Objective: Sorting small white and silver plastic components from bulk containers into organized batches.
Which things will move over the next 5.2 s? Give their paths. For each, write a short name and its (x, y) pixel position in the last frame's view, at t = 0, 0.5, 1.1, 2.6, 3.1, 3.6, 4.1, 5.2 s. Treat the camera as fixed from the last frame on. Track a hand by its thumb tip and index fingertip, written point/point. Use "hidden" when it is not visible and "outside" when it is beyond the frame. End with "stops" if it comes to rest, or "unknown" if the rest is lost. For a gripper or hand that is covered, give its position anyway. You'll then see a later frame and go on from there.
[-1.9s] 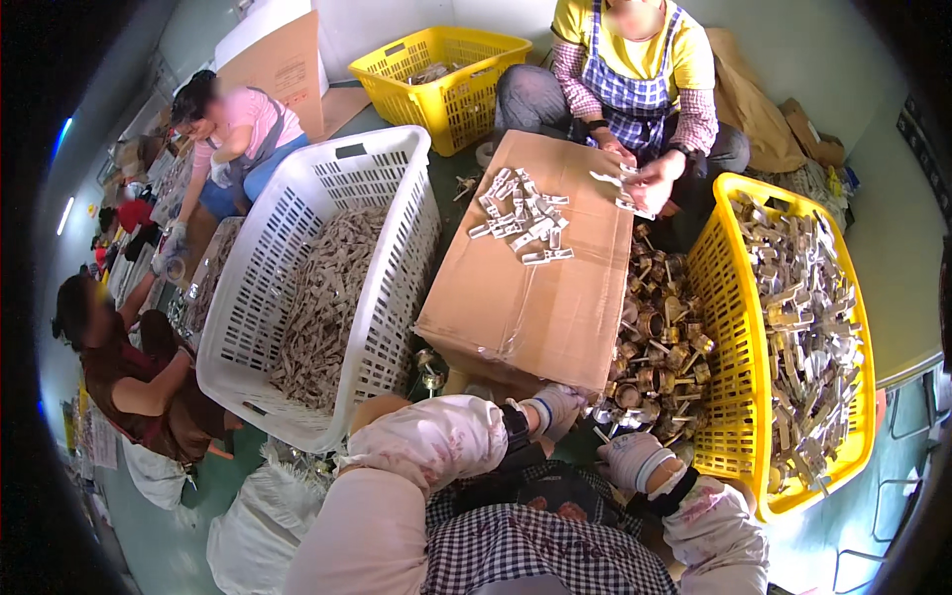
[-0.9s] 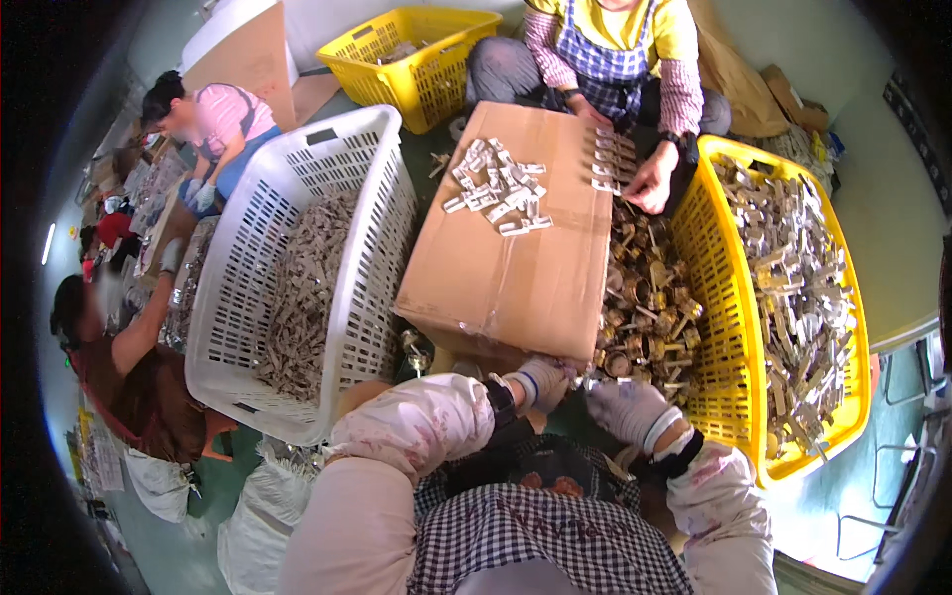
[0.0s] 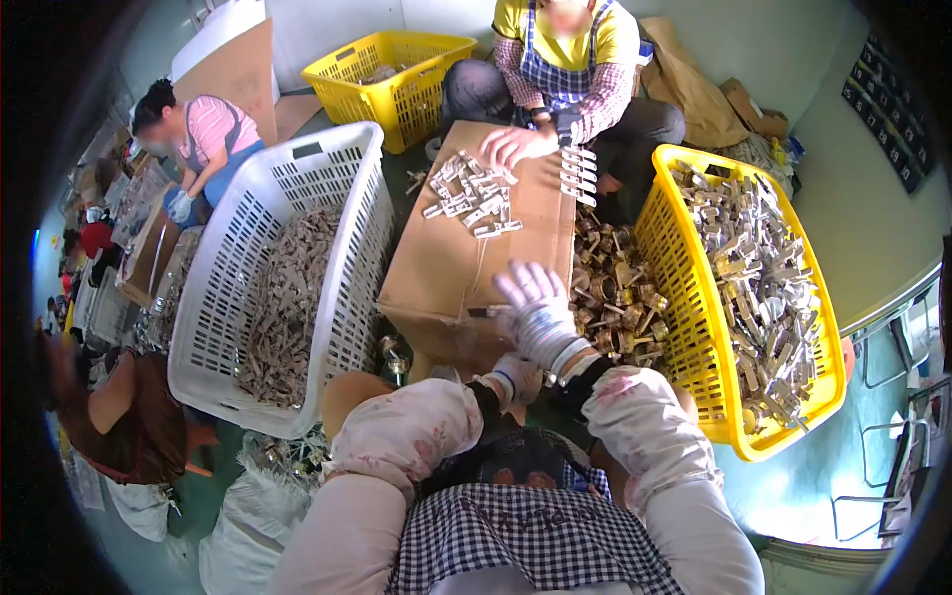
roll of clear tape: hidden (514, 383) (527, 379) (529, 388) (521, 392) (539, 376) (551, 381) (535, 382)
small pile of white clips: (472, 193) (472, 193) (472, 193) (469, 142) (469, 147) (455, 143) stops
handful of white clips: hidden hidden hidden hidden hidden hidden (320, 369) (256, 277)
left hand: (532, 357)/(532, 352) (509, 363)/(497, 359) (500, 330)/(497, 317) (447, 165)/(403, 146) (459, 152)/(427, 131) (262, 258)/(239, 247) (342, 385)/(319, 359) (253, 302)/(246, 272)
right hand: (502, 313)/(498, 277) (516, 361)/(521, 354) (509, 377)/(510, 368) (512, 393)/(512, 383) (508, 397)/(504, 388) (528, 382)/(528, 376) (536, 384)/(541, 379) (505, 387)/(505, 382)

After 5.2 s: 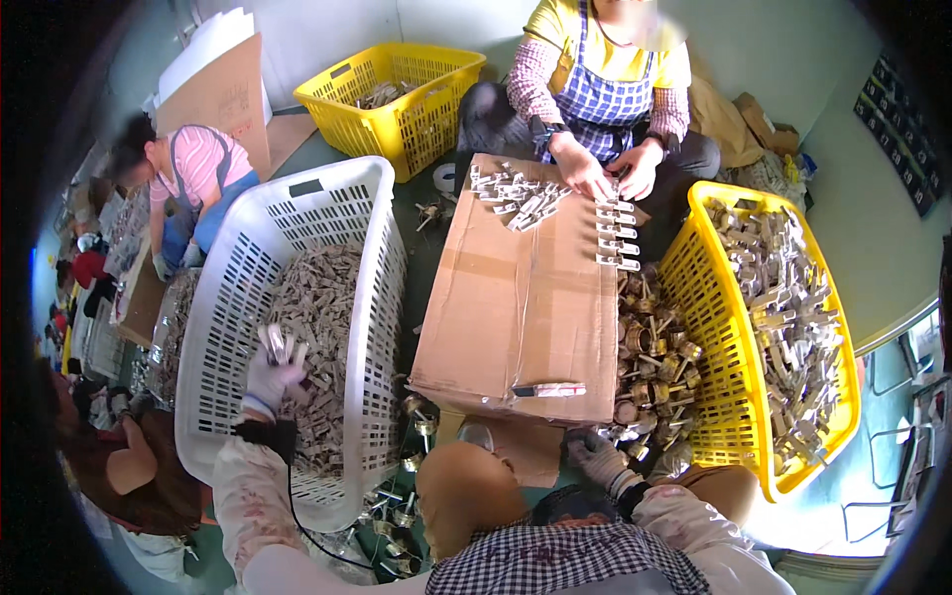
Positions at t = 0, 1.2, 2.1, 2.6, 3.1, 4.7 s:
roll of clear tape: (583, 442) (572, 445) (592, 444) (588, 438) (579, 439) (555, 434)
handful of white clips: (281, 348) (503, 240) (503, 240) (503, 240) (503, 240) hidden
handful of white clips: hidden hidden hidden (346, 436) (299, 351) (500, 306)
left hand: (281, 376)/(268, 342) (448, 231)/(438, 202) (374, 456)/(360, 435) (367, 455)/(355, 436) (309, 367)/(302, 351) (546, 442)/(533, 431)
right hand: (554, 449)/(552, 442) (561, 457)/(554, 450) (579, 449)/(579, 440) (571, 443)/(572, 432) (561, 449)/(559, 436) (550, 439)/(546, 426)

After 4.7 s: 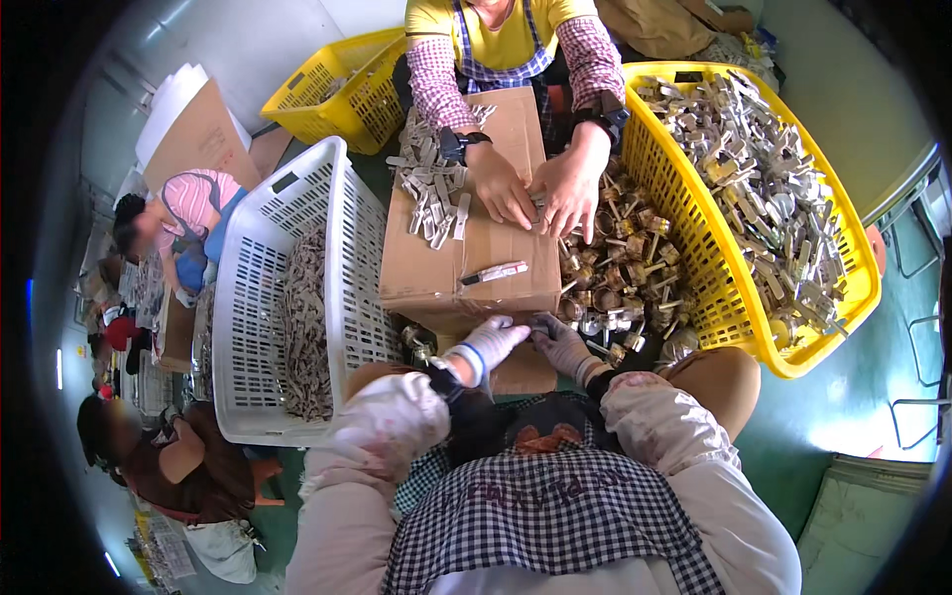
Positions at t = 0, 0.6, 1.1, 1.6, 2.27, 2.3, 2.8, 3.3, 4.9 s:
utility knife with black tip: (494, 274) (494, 274) (494, 274) (494, 274) (510, 286) (522, 287) (594, 346) (605, 359) (557, 317)
roll of clear tape: (533, 327) (546, 322) (553, 371) (562, 333) (561, 325) (561, 325) (560, 321) (550, 331) (554, 357)
left hand: (519, 333)/(510, 327) (548, 338)/(545, 304) (538, 341)/(558, 353) (570, 338)/(579, 337) (570, 313)/(574, 312) (573, 311)/(578, 311) (555, 308)/(565, 312) (547, 308)/(554, 309) (548, 322)/(552, 330)
right hand: (530, 334)/(526, 322) (540, 355)/(553, 309) (558, 414)/(540, 414) (556, 333)/(545, 323) (510, 293)/(506, 284) (521, 293)/(515, 286) (583, 354)/(576, 343) (602, 365)/(593, 353) (559, 325)/(564, 315)

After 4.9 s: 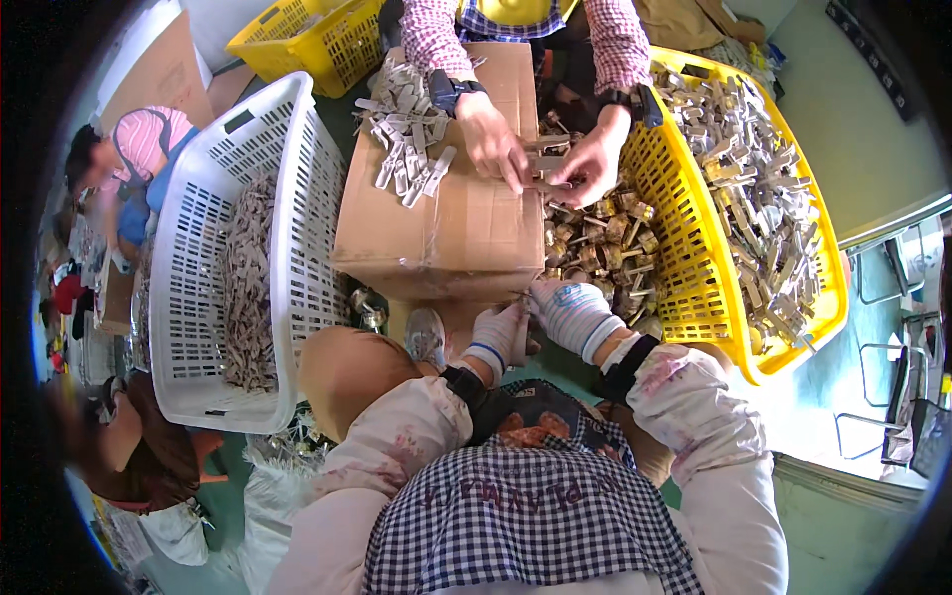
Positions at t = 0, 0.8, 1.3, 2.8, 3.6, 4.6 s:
utility knife with black tip: (530, 296) hidden hidden (546, 342) (547, 346) (548, 352)
roll of clear tape: (519, 336) (487, 285) (488, 216) (490, 204) (477, 189) (479, 187)
left hand: (516, 299)/(519, 307) (486, 248)/(494, 258) (479, 169)/(481, 173) (483, 165)/(489, 171) (466, 156)/(468, 159) (465, 148)/(468, 152)
right hand: (532, 305)/(537, 294) (539, 325)/(549, 317) (558, 342)/(558, 331) (545, 347)/(558, 340) (555, 350)/(560, 342) (562, 360)/(559, 347)

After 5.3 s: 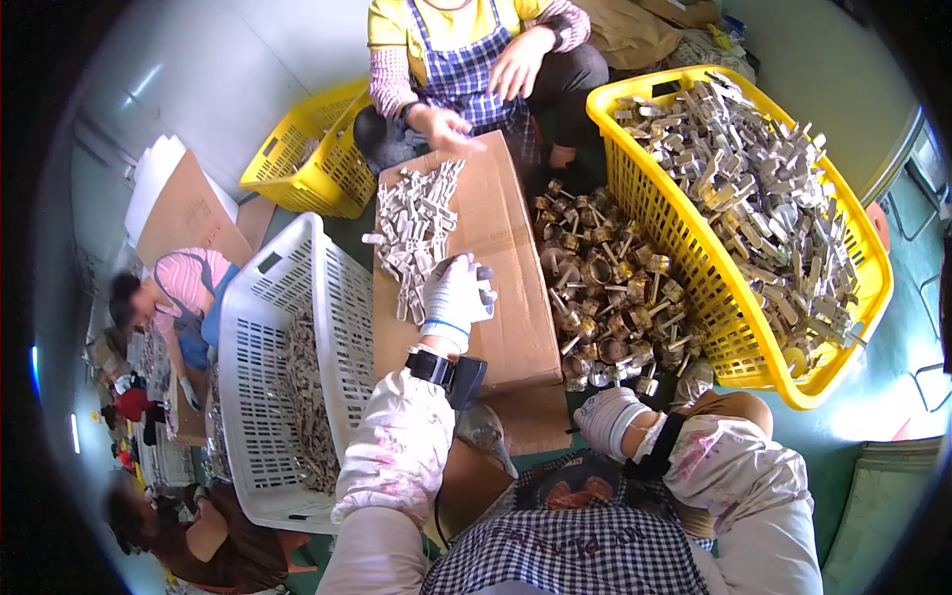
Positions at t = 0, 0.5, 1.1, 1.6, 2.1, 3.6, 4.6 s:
roll of clear tape: (479, 292) (469, 251) (451, 234) (518, 399) (539, 409) hidden hidden
left hand: (457, 256)/(460, 259) (450, 216)/(450, 223) (418, 202)/(423, 197) (471, 387)/(499, 365) (536, 390)/(544, 382) (564, 372)/(566, 362) (566, 370)/(569, 358)
right hand: (589, 434)/(588, 427) (580, 436)/(579, 430) (583, 433)/(583, 426) (593, 430)/(598, 419) (608, 436)/(610, 429) (597, 430)/(594, 418) (601, 431)/(601, 420)

